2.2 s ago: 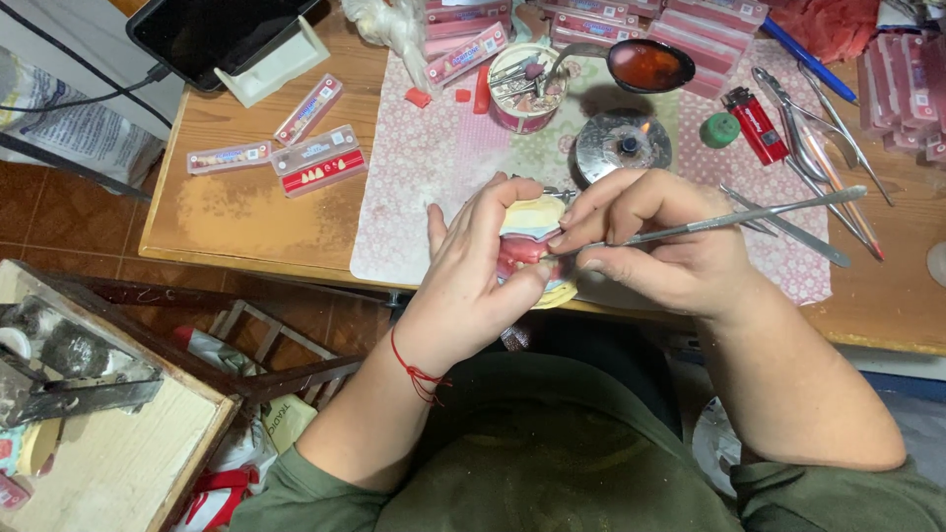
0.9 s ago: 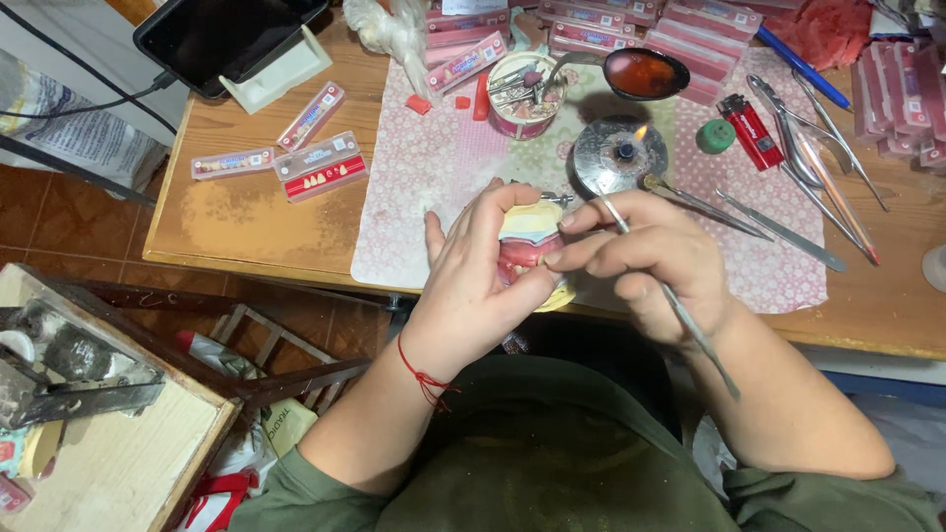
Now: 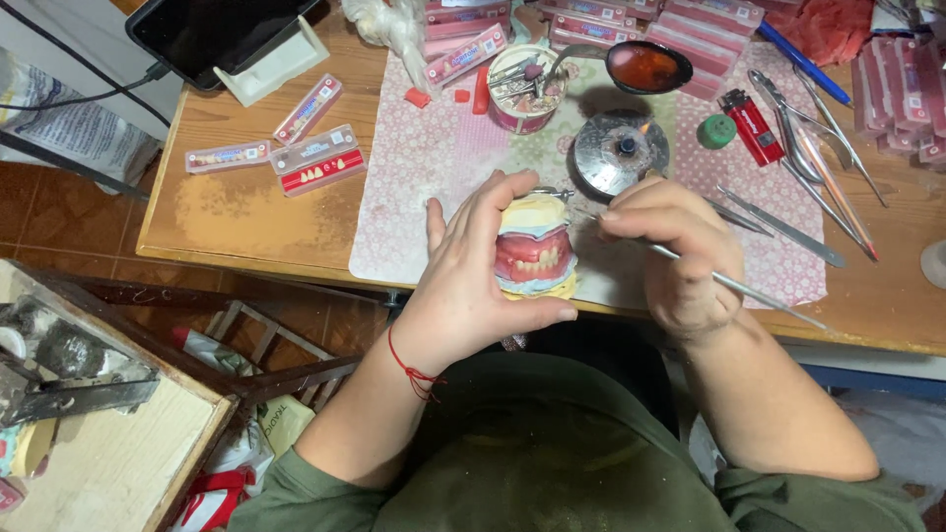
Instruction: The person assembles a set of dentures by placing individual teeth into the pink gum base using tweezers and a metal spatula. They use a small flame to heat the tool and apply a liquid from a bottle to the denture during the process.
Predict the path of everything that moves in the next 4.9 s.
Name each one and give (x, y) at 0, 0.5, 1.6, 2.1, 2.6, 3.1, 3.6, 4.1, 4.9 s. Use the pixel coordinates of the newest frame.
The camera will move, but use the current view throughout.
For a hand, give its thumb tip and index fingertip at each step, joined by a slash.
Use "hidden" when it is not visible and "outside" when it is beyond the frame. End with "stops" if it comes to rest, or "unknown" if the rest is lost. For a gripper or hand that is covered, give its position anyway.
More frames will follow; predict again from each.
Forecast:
denture models on hinged articulator: (534, 251) (536, 254) (537, 253) (538, 253) (534, 254) (539, 255) (537, 230) (533, 213) (532, 211)
slim double-ended metal spatula: (698, 270) (705, 263) (630, 348) (713, 338) (769, 182) stops
pointed metal wax spatula: (739, 220) (739, 220) (739, 220) (739, 220) (739, 220) (762, 196) (803, 195) (913, 178) (704, 227)
left hand: (573, 319)/(529, 184) (566, 327)/(540, 202) (565, 316)/(544, 203) (569, 320)/(542, 202) (519, 254)/(549, 188) (533, 244)/(560, 196) (521, 185)/(549, 156) (491, 135)/(524, 117) (529, 286)/(522, 232)
right hand: (698, 267)/(610, 228) (638, 248)/(625, 227) (602, 327)/(596, 295) (686, 301)/(664, 242) (777, 201)/(792, 194) (730, 218)/(738, 222) (751, 219)/(729, 223) (728, 227)/(748, 186) (551, 289)/(606, 267)

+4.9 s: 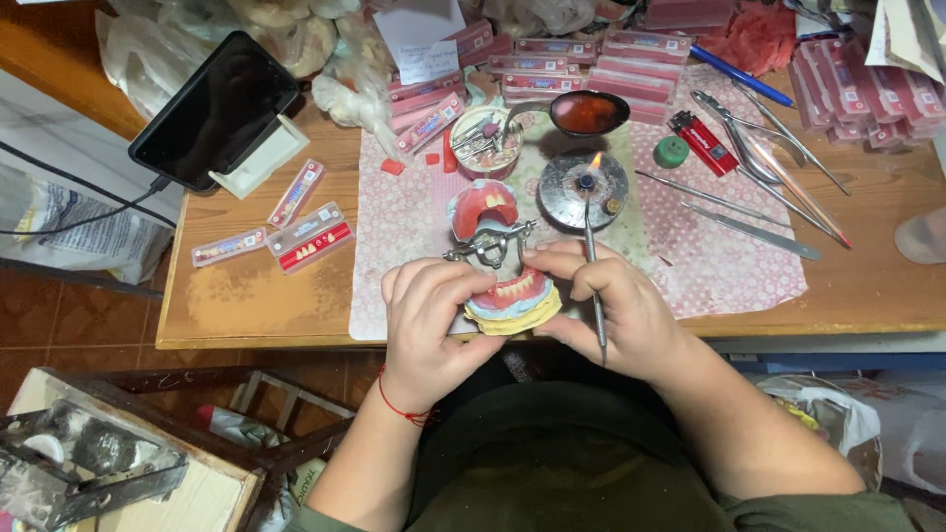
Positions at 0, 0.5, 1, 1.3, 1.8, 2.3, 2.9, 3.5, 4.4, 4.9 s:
denture models on hinged articulator: (500, 259) (498, 259) (502, 261) (511, 262) (518, 265) (515, 263) (512, 265) stops
pointed metal wax spatula: (594, 284) (673, 210) (661, 207) (659, 203) (650, 188) (635, 114) (499, 187) (486, 214) (570, 157) (474, 211)
left hand: (511, 327)/(493, 280) (496, 263)/(438, 135) (522, 230)/(517, 184) (509, 216)/(497, 177) (515, 231)/(495, 191) (507, 232)/(497, 201) (502, 236)/(492, 195) stops
right hand: (528, 328)/(574, 300) (671, 196)/(651, 185) (655, 205)/(644, 192) (656, 205)/(642, 191) (682, 190)/(661, 183) (674, 124)/(666, 125) (592, 230)/(576, 222) (573, 257)/(563, 244) (643, 176)/(626, 169) (564, 247)/(550, 238)

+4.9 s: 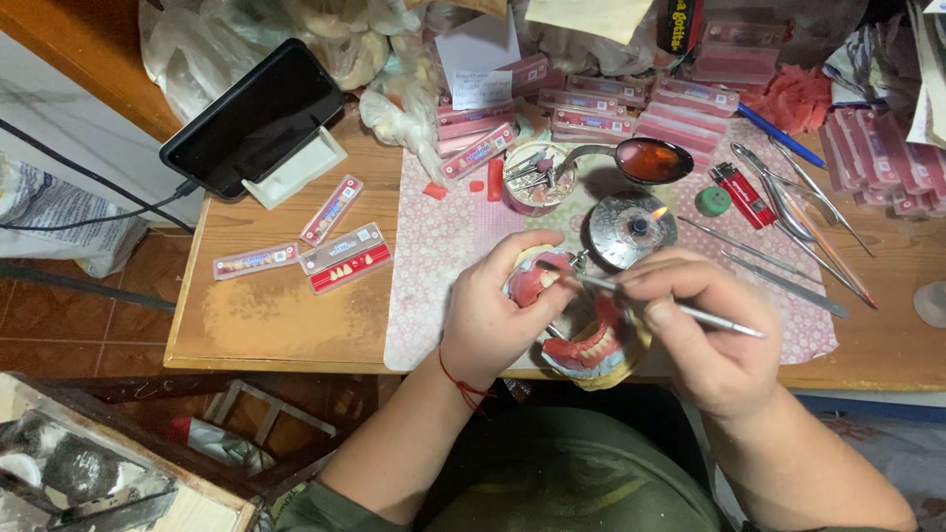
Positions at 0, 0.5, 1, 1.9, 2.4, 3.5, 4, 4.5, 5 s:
pointed metal wax spatula: (656, 300) (650, 307) (649, 306) (650, 308) (654, 308) (767, 225) (722, 252) (726, 254) (727, 260)
right hand: (655, 309)/(633, 294) (644, 314)/(625, 295) (648, 313)/(626, 295) (645, 322)/(623, 306) (648, 315)/(625, 303) (756, 219)/(744, 208) (714, 241)/(694, 227) (720, 244)/(699, 233) (738, 254)/(696, 222)

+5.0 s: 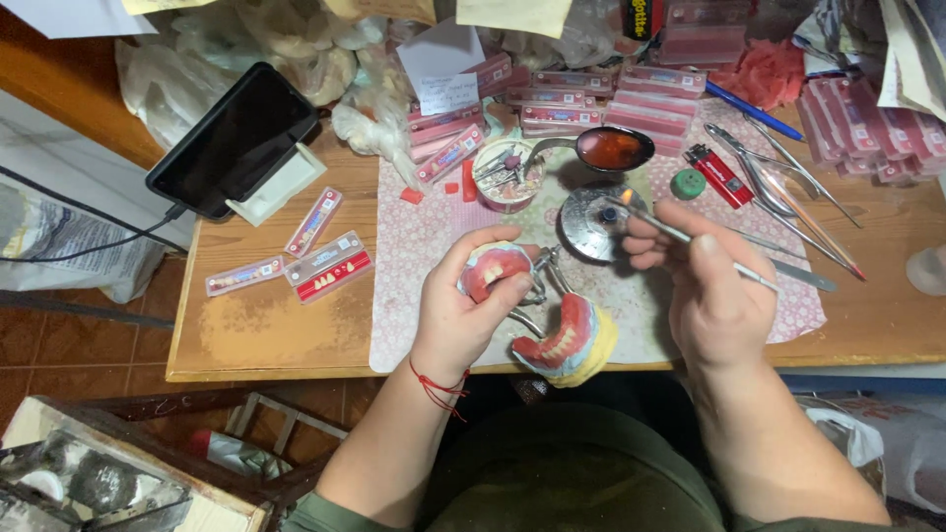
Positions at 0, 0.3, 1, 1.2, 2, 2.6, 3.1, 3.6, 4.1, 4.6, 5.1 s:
denture models on hinged articulator: (542, 313) (536, 317) (513, 307) (514, 308) (516, 312) (515, 314) (523, 324) (525, 325) (512, 311) stops
pointed metal wax spatula: (692, 244) (643, 330) (592, 364) (586, 366) (585, 377) (582, 375) (609, 334) (614, 348) (584, 371) (572, 382) (564, 379)
left hand: (528, 279)/(516, 238) (529, 294)/(522, 248) (529, 300)/(522, 252) (528, 298)/(522, 252) (521, 304)/(523, 259) (520, 302)/(523, 258) (529, 299)/(521, 257) (543, 299)/(533, 257) stops
right hand: (700, 238)/(662, 209) (570, 320)/(609, 315) (529, 333)/(563, 345) (524, 327)/(565, 346) (519, 326)/(554, 351) (516, 322)/(555, 343) (529, 299)/(569, 327) (525, 320)/(563, 339) (513, 313)/(550, 345) (509, 309)/(547, 348) (510, 319)/(542, 348)

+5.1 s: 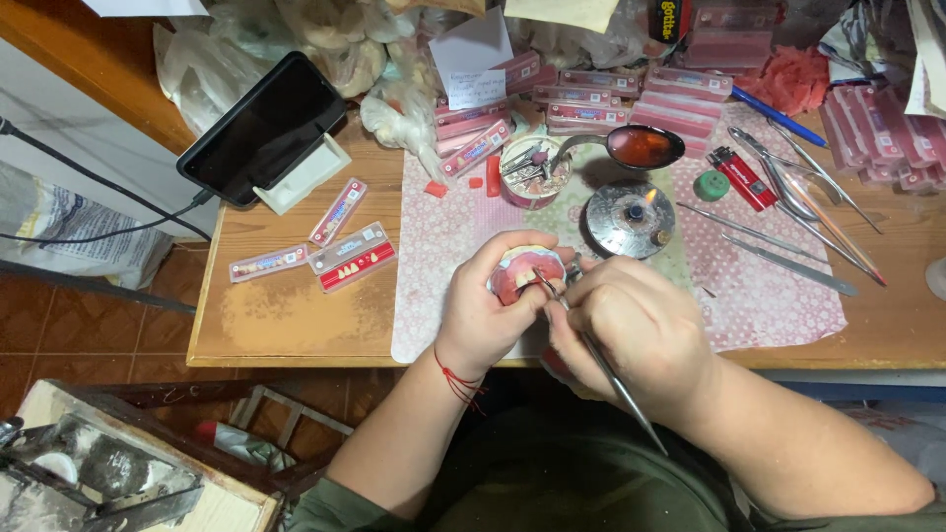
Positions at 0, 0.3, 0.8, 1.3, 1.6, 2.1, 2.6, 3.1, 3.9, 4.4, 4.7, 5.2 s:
denture models on hinged articulator: (538, 297) (539, 298) (539, 299) (551, 311) (560, 315) (559, 314) (560, 312) (571, 306) (559, 293) stops
pointed metal wax spatula: (600, 362) (602, 359) (605, 356) (631, 332) (662, 310) (608, 278) (613, 281) (746, 185) (753, 183) (706, 247) (706, 249) (741, 260)
left hand: (575, 286)/(562, 245) (564, 284)/(553, 242) (548, 281)/(549, 238) (555, 284)/(551, 241) (562, 280)/(552, 238) (559, 282)/(546, 236) (560, 279)/(552, 241) (575, 272)/(564, 233) (574, 266)/(574, 225) (573, 274)/(583, 219) (577, 282)/(574, 207) (573, 272)/(565, 215)
right hand: (547, 302)/(578, 332) (552, 303)/(575, 330) (558, 299)/(572, 324) (561, 286)/(591, 308) (577, 278)/(602, 294) (558, 267)/(587, 266) (560, 266)/(604, 273) (694, 128)/(739, 138) (789, 162)/(771, 124) (701, 251)/(695, 233) (695, 248)/(698, 229) (684, 268)/(682, 262)

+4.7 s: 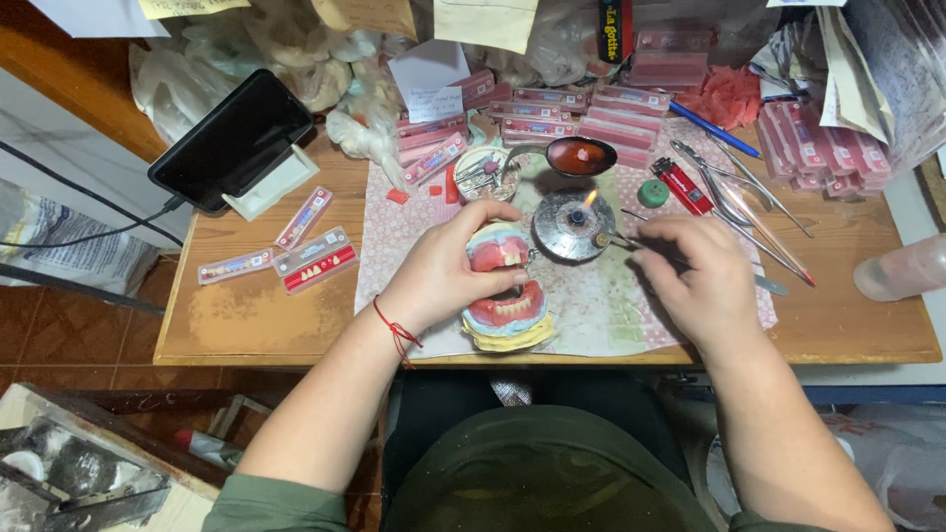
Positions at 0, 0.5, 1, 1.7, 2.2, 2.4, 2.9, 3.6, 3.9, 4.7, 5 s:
pointed metal wax spatula: (647, 250) (678, 259) stops
translucent plastic torch bottle: (902, 270) (902, 270) (902, 270) (902, 270) (922, 267) (853, 256) (570, 264) (580, 264) (580, 265) (577, 255) (577, 254)
left hand: (523, 279)/(520, 209) (520, 270)/(512, 216) (518, 285)/(504, 213) (492, 270)/(484, 227) (498, 264)/(491, 232) (505, 266)/(486, 227) (509, 267)/(489, 215) stops
right hand: (639, 249)/(640, 231) (623, 265)/(620, 260) (530, 260)/(522, 228) (572, 260)/(566, 236) (885, 267)/outside (807, 267)/(898, 247) (543, 296)/(575, 239) (555, 290)/(585, 242) (558, 292)/(588, 249) (549, 284)/(568, 234) (550, 282)/(569, 234)

